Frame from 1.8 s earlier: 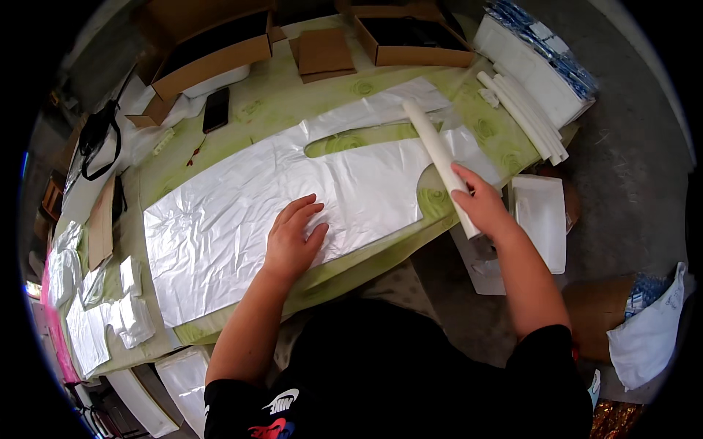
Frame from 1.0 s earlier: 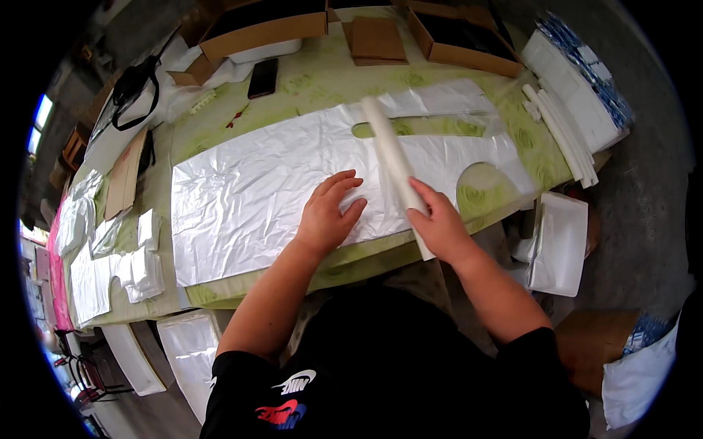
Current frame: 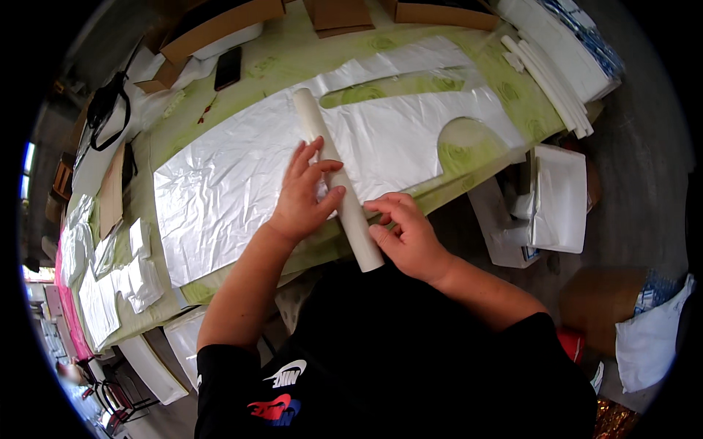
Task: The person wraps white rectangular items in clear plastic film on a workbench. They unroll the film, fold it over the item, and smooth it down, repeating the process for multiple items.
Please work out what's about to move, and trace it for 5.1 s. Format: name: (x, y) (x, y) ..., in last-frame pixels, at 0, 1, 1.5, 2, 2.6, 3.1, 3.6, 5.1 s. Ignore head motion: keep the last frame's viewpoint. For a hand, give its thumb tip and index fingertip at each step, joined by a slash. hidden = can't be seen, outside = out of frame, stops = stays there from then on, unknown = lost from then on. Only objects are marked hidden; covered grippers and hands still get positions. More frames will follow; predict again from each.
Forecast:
white rolling tube: (336, 176) (329, 175) (329, 175) (329, 175) (329, 175) (329, 175) (329, 175) (301, 184)
thin translucent plastic sheet: (313, 161) (330, 162) (374, 149) (366, 130) (276, 174) (265, 179) (255, 184) (244, 186)
left hand: (339, 186)/(337, 163) (399, 148)/(394, 150) (405, 121)/(396, 124) (335, 88)/(341, 91) (223, 183)/(216, 175) (233, 219)/(247, 202) (202, 218)/(200, 206) (318, 183)/(315, 169)
right hand: (375, 230)/(370, 204) (412, 188)/(407, 172) (423, 129)/(414, 93) (440, 115)/(452, 86) (443, 117)/(445, 100) (448, 115)/(447, 103) (449, 115)/(447, 106) (342, 191)/(331, 169)

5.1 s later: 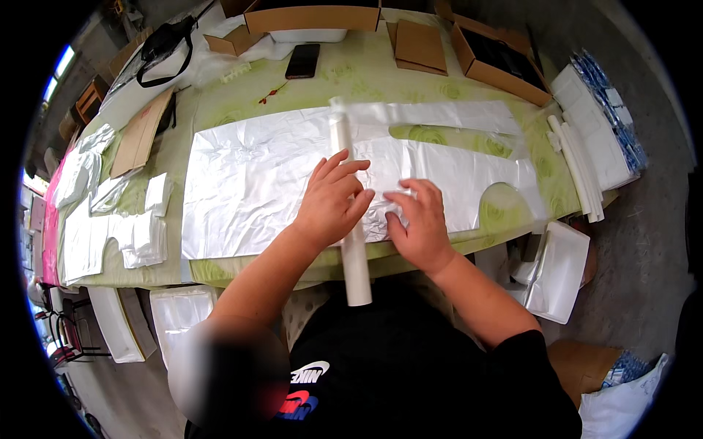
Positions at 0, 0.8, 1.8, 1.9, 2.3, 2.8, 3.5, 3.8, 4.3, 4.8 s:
white rolling tube: (349, 200) (332, 205) (323, 209) (316, 209) (287, 213) (255, 212) (194, 216) (190, 203) (316, 211) (326, 199)
thin translucent plastic sheet: (280, 181) (271, 184) (254, 187) (249, 187) (234, 190) (230, 191) (193, 198) (192, 188) (306, 188) (316, 176)
left hand: (367, 204)/(366, 190) (341, 218)/(344, 190) (306, 215)/(308, 197) (320, 202)/(328, 185) (288, 206)/(293, 199) (266, 237)/(256, 202) (207, 208)/(179, 185) (203, 208)/(174, 183) (319, 191)/(306, 173) (340, 184)/(300, 160)
right hand: (388, 219)/(386, 196) (495, 124)/(516, 112) (307, 219)/(301, 205) (300, 221)/(291, 209) (290, 266)/(281, 262) (309, 301)/(296, 298) (328, 294)/(320, 292) (331, 291)/(323, 289) (341, 245)/(338, 227) (348, 230)/(345, 218)

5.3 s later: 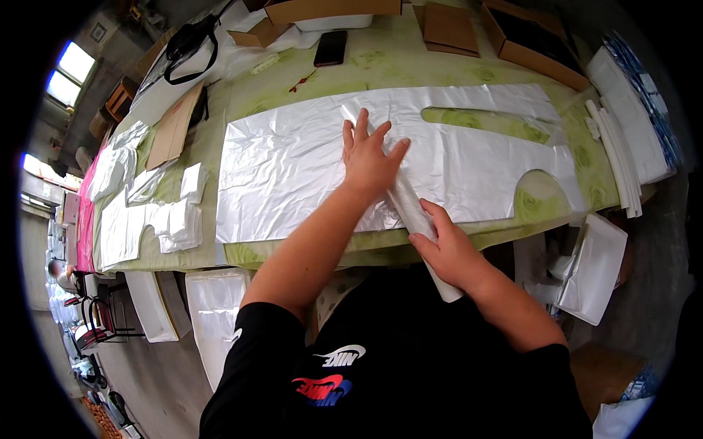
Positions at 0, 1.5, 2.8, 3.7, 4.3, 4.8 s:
white rolling tube: (403, 200) (475, 286) (453, 145) stops
thin translucent plastic sheet: (392, 184) (403, 187) (404, 196) (409, 219) (408, 206) (400, 174)
left hand: (400, 144)/(384, 123) (370, 134)/(362, 125) (394, 250)/(432, 229) (400, 235)/(404, 184) (403, 238)/(399, 216) (401, 216)/(390, 194)
right hand: (412, 237)/(422, 202) (493, 345)/(494, 307) (471, 201)/(461, 170) (425, 238)/(412, 226) (422, 222)/(423, 217) (410, 184)/(419, 190)

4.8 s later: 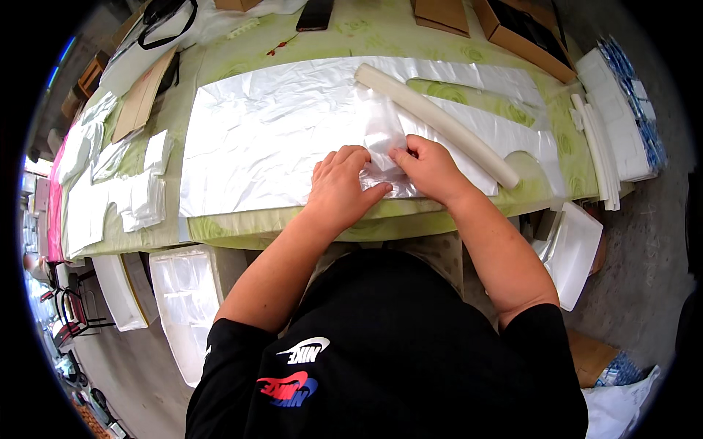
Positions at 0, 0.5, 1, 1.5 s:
thin translucent plastic sheet: (382, 145) (389, 185) (382, 147) (385, 147)
left hand: (381, 188)/(370, 165) (362, 193)/(373, 177) (371, 180)/(363, 178) (371, 186)/(366, 170)
right hand: (392, 155)/(400, 163) (404, 200)/(400, 194) (388, 147)/(396, 155) (392, 171)/(395, 160)

